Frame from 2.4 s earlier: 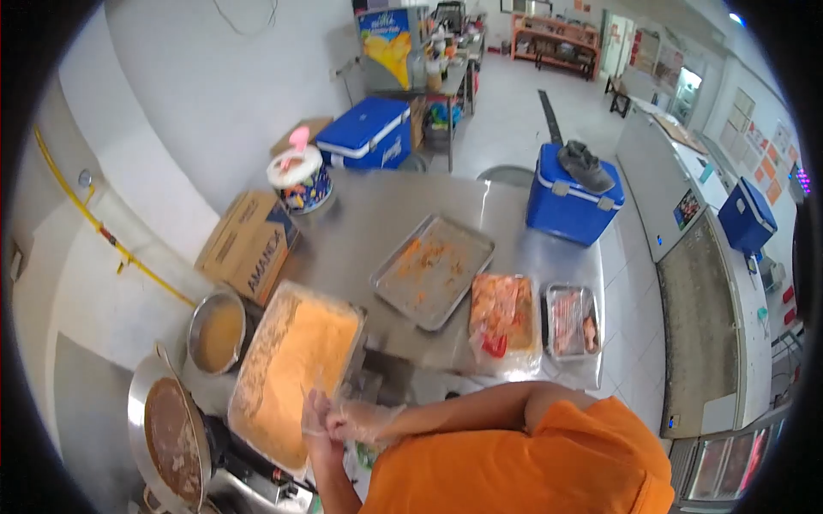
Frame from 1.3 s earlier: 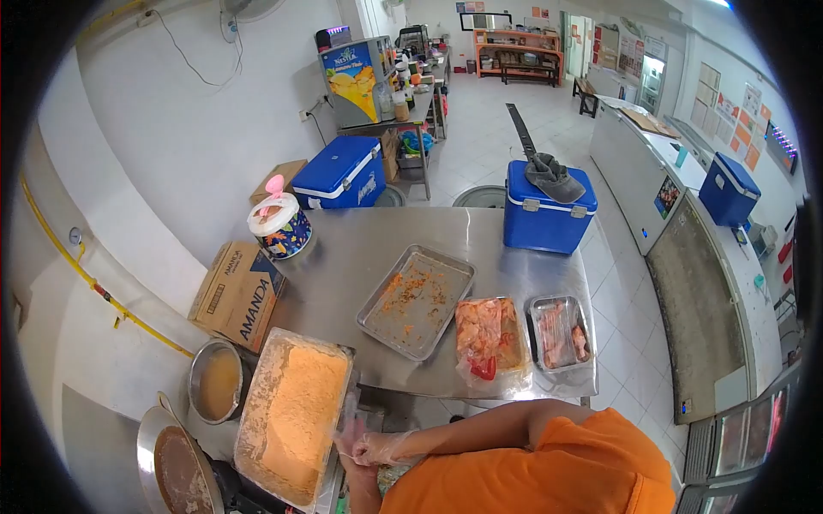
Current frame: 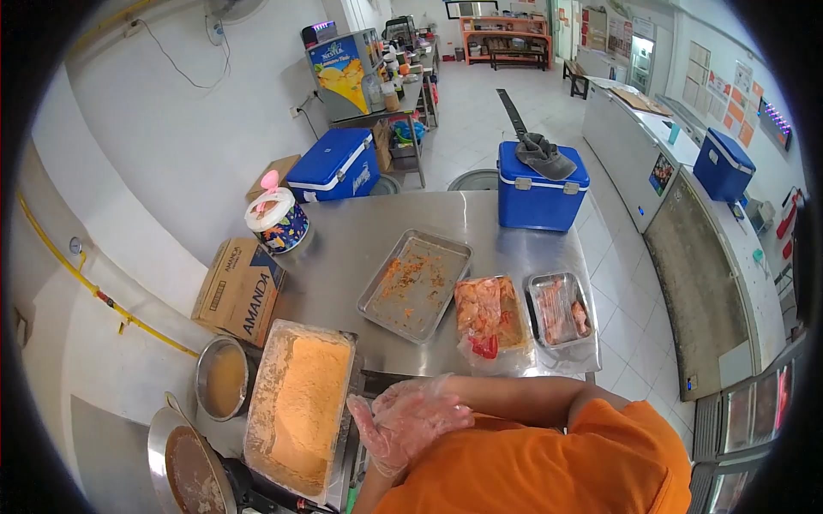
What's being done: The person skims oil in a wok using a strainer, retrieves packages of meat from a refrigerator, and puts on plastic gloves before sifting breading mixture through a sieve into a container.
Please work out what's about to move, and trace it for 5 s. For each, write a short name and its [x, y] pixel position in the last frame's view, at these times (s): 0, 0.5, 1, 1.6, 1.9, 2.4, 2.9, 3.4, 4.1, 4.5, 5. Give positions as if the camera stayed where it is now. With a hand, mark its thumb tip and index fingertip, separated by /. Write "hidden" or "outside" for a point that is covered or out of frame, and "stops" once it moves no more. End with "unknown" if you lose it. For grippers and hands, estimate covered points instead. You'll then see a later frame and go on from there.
metal tray with crumbs: [415, 285] [415, 285] [408, 284] [313, 281] stops
round metal mesh sieve: hidden hidden hidden hidden hidden hidden [487, 377] [474, 419] [269, 471] [273, 431] [266, 444]
left hand: [350, 401]/[423, 388] [334, 424]/[419, 378] [360, 498]/[377, 484] outside outside outside outside outside [306, 485]/[319, 476] [308, 457]/[313, 459] [302, 461]/[306, 460]
right hand: [376, 397]/[374, 411] [357, 392]/[362, 377] [447, 264]/[450, 266] [422, 265]/[411, 279] [480, 410]/[482, 403] [516, 372]/[520, 367] [532, 399]/[530, 394] [523, 437]/[530, 434] [370, 453]/[359, 451] [321, 363]/[311, 343] [334, 355]/[337, 346]

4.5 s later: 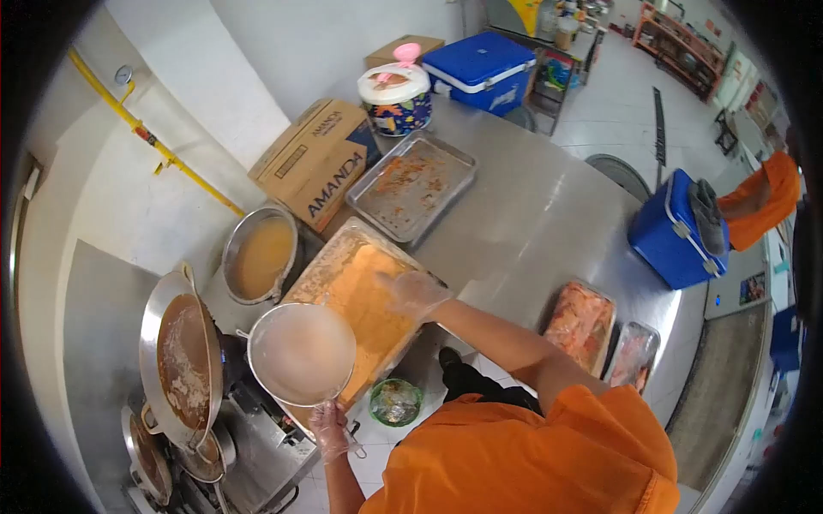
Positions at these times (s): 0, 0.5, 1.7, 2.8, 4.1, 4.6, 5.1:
round metal mesh sieve: [301, 353] [284, 358] [288, 361] [317, 355] [297, 358] [289, 359] [305, 362]
left hand: [330, 397]/[334, 401] [318, 393]/[324, 393] [314, 396]/[321, 401] [323, 394]/[328, 398] [312, 399]/[321, 408] [308, 399]/[313, 404] [316, 395]/[321, 401]
right hand: [394, 301]/[391, 270] [406, 286]/[412, 275] [321, 380]/[318, 380] [339, 299]/[366, 306] [332, 374]/[333, 368] [326, 364]/[328, 379] [331, 306]/[326, 319]

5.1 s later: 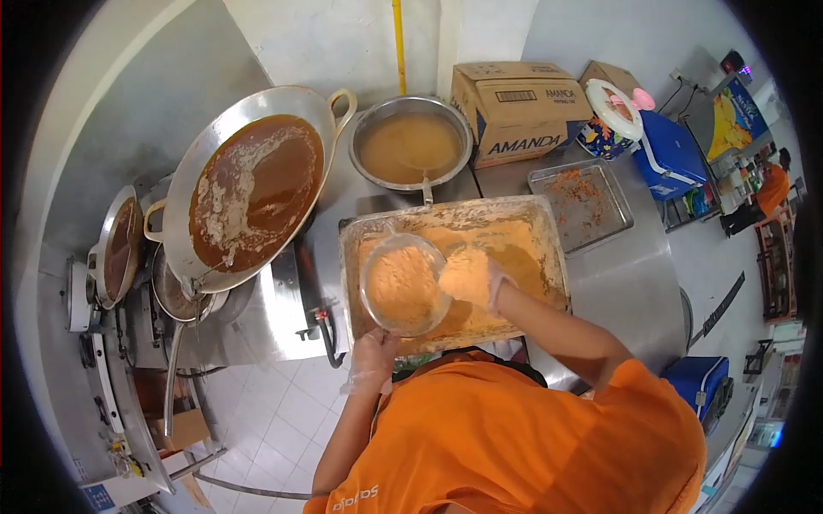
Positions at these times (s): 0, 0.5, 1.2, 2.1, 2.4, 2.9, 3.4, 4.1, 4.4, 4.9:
round metal mesh sieve: [406, 285] [403, 272] [391, 268] [384, 279] [397, 289] [439, 282] [436, 282] [438, 278] [479, 262] [478, 274]
left hand: [398, 325]/[391, 331] [394, 318]/[390, 332] [384, 318]/[385, 332] [378, 336]/[382, 350] [386, 331]/[383, 346] [416, 320]/[413, 335] [414, 320]/[411, 334] [395, 347]/[408, 358] [313, 386]/[318, 389] [307, 421]/[308, 429]
right hand: [468, 252]/[449, 256] [491, 304]/[493, 302] [406, 289]/[411, 269] [427, 267]/[409, 282] [485, 246]/[468, 254] [506, 244]/[502, 242] [522, 251]/[511, 255] [454, 314]/[450, 323] [479, 307]/[478, 308] [479, 312]/[480, 311]

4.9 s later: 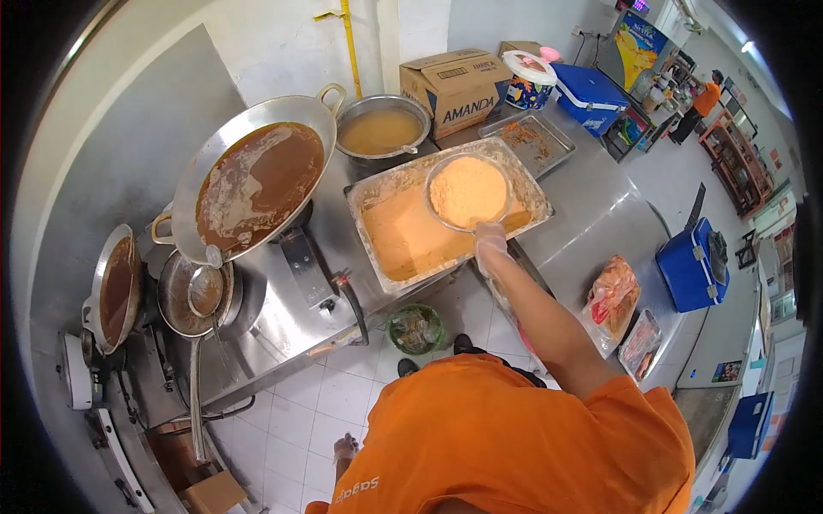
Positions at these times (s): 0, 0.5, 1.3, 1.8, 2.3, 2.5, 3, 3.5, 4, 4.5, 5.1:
round metal mesh sieve: [468, 191] [473, 188] [478, 181] [481, 187] [491, 184] [490, 185] [491, 187] [490, 182] [479, 188] [473, 181] [467, 183]
left hand: [347, 425]/[352, 433] [346, 394]/[350, 399] [358, 408]/[357, 409] [380, 277]/[379, 277] [412, 206]/[411, 209] [414, 206]/[411, 206] [419, 216]/[414, 216] [411, 327]/[405, 333] [446, 267]/[442, 263] [450, 201]/[426, 177] [440, 191]/[421, 170]
right hand: [480, 220]/[480, 224] [495, 214]/[495, 224] [496, 210]/[494, 219] [503, 216]/[502, 223] [514, 212]/[512, 221] [515, 214]/[512, 222] [514, 216]/[512, 225] [512, 211]/[512, 220] [505, 214]/[502, 227] [507, 204]/[508, 213] [499, 210]/[502, 214]

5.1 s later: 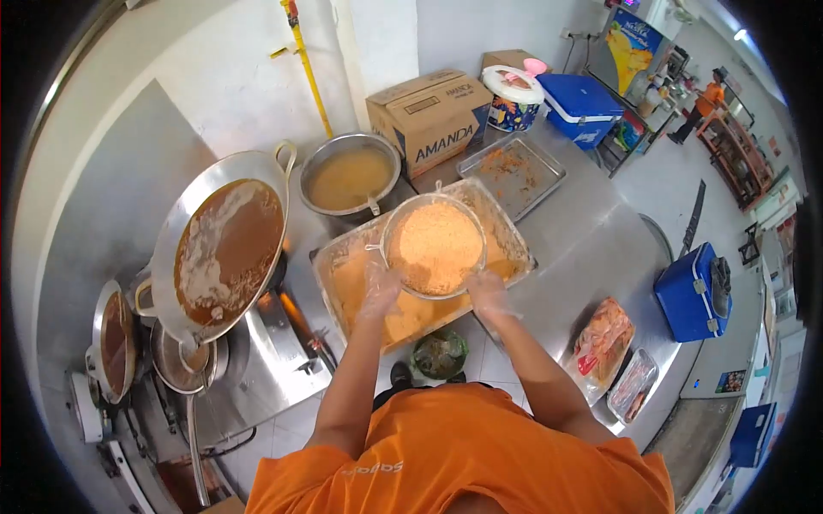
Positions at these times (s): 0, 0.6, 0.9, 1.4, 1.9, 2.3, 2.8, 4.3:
left hand: [403, 260]/[385, 233] [401, 255]/[393, 233] [402, 257]/[393, 239] [403, 275]/[384, 250] [404, 263]/[387, 235] [403, 267]/[392, 239] [415, 259]/[409, 236] [412, 269]/[404, 240]

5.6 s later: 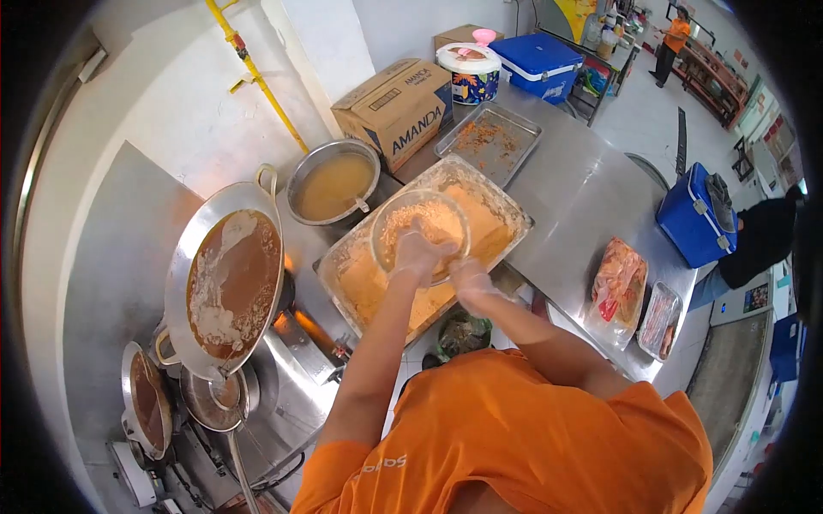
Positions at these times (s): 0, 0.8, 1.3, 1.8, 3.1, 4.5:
round metal mesh sieve: [419, 238] [421, 239] [404, 250] [401, 249] [415, 245] [422, 229]
left hand: [443, 244]/[419, 223] [431, 234]/[414, 227] [432, 240]/[408, 225] [439, 241]/[420, 217] [440, 251]/[419, 218] [428, 229]/[420, 207]

